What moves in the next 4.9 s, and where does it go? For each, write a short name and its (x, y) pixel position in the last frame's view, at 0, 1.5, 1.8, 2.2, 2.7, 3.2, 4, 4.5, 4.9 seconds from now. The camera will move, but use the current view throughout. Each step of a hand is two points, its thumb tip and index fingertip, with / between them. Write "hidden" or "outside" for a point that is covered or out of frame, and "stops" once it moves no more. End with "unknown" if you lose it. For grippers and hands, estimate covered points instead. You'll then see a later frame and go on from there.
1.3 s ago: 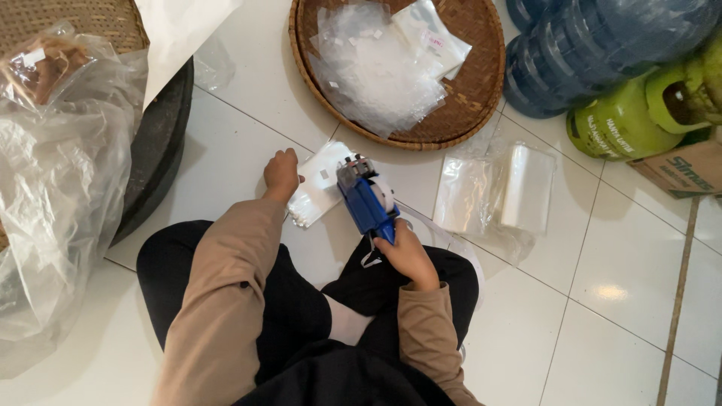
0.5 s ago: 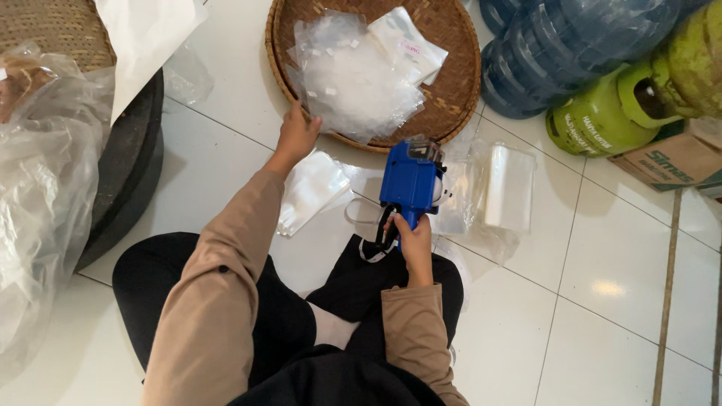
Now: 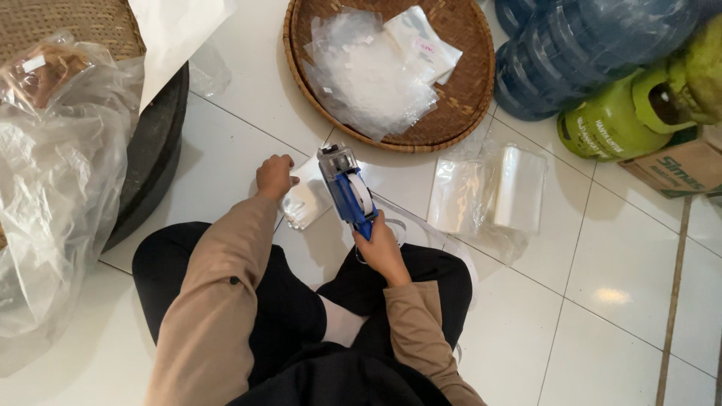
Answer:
blue price label gun: (346, 189) (430, 175) (415, 179) (344, 192) (342, 208) (376, 194) (377, 192) (396, 188) (419, 179)
small clear plastic bag: (309, 189) (342, 105) hidden hidden hidden hidden hidden hidden hidden
small clear plastic bag: hidden (316, 185) (316, 185) (316, 185) (316, 185) (316, 185) (314, 182) (333, 148) (335, 107)
left hand: (299, 180)/(291, 164) (316, 107)/(312, 105) (326, 126)/(313, 105) (296, 181)/(294, 162) (293, 177)/(298, 162) (322, 184)/(308, 172) (294, 162)/(295, 162) (292, 137)/(294, 137) (305, 106)/(307, 108)
right hand: (355, 231)/(371, 215) (418, 211)/(420, 203) (407, 216)/(411, 207) (356, 233)/(370, 212) (359, 244)/(374, 226) (383, 234)/(398, 222) (383, 232)/(396, 220) (397, 226)/(407, 218) (411, 216)/(415, 211)

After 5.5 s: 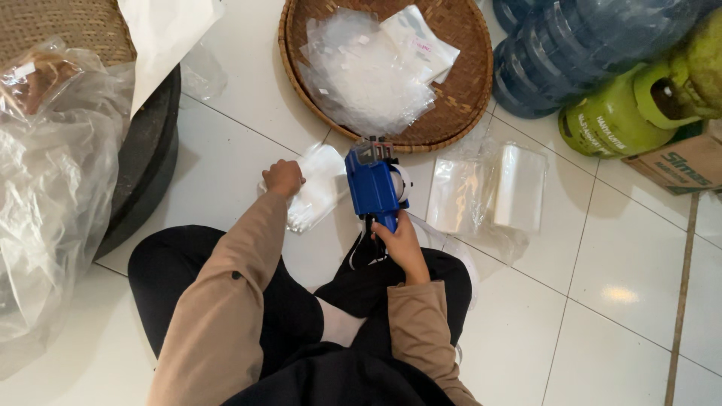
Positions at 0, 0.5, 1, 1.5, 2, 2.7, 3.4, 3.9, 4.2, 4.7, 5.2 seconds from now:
blue price label gun: (373, 183) (340, 192) (336, 205) (432, 169) (391, 181) (348, 191) (350, 208) (385, 192) (407, 180) (368, 191) (334, 191)
small clear plastic bag: (316, 186) (316, 186) (316, 186) (329, 131) hidden hidden hidden hidden hidden hidden hidden
small clear plastic bag: hidden hidden hidden (315, 188) (315, 188) (315, 188) (315, 188) (317, 177) (340, 109) hidden hidden
left hand: (302, 178)/(300, 176) (285, 169)/(290, 173) (289, 172)/(291, 171) (305, 126)/(304, 130) (300, 164)/(285, 145) (292, 168)/(294, 168) (295, 173)/(292, 168) (291, 155)/(295, 157) (308, 119)/(306, 120) (303, 176)/(290, 157) (297, 177)/(289, 166)
right hand: (375, 223)/(383, 212) (352, 233)/(368, 216) (351, 243)/(367, 226) (416, 210)/(419, 201) (389, 219)/(396, 208) (357, 231)/(373, 214) (367, 243)/(383, 228) (391, 229)/(401, 223) (403, 218)/(409, 208) (375, 232)/(390, 220) (347, 232)/(362, 216)

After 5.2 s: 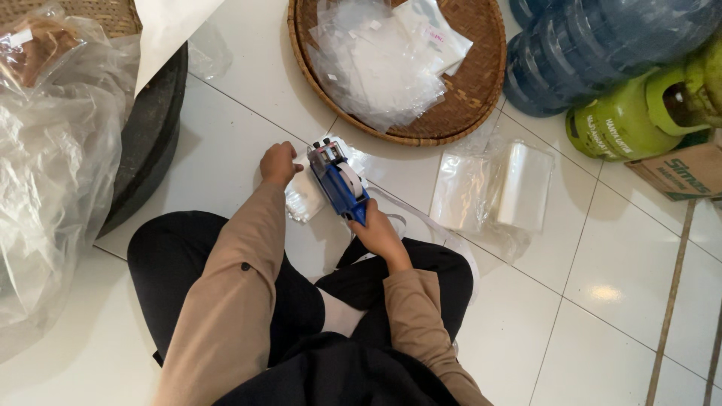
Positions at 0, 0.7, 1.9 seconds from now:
blue price label gun: (338, 180) (377, 186) (394, 183)
small clear plastic bag: (307, 184) (307, 184) (328, 128)
left hand: (300, 164)/(293, 153) (318, 155)/(297, 133) (298, 116)/(297, 126)
right hand: (350, 223)/(366, 208) (384, 228)/(399, 218) (397, 222)/(408, 215)

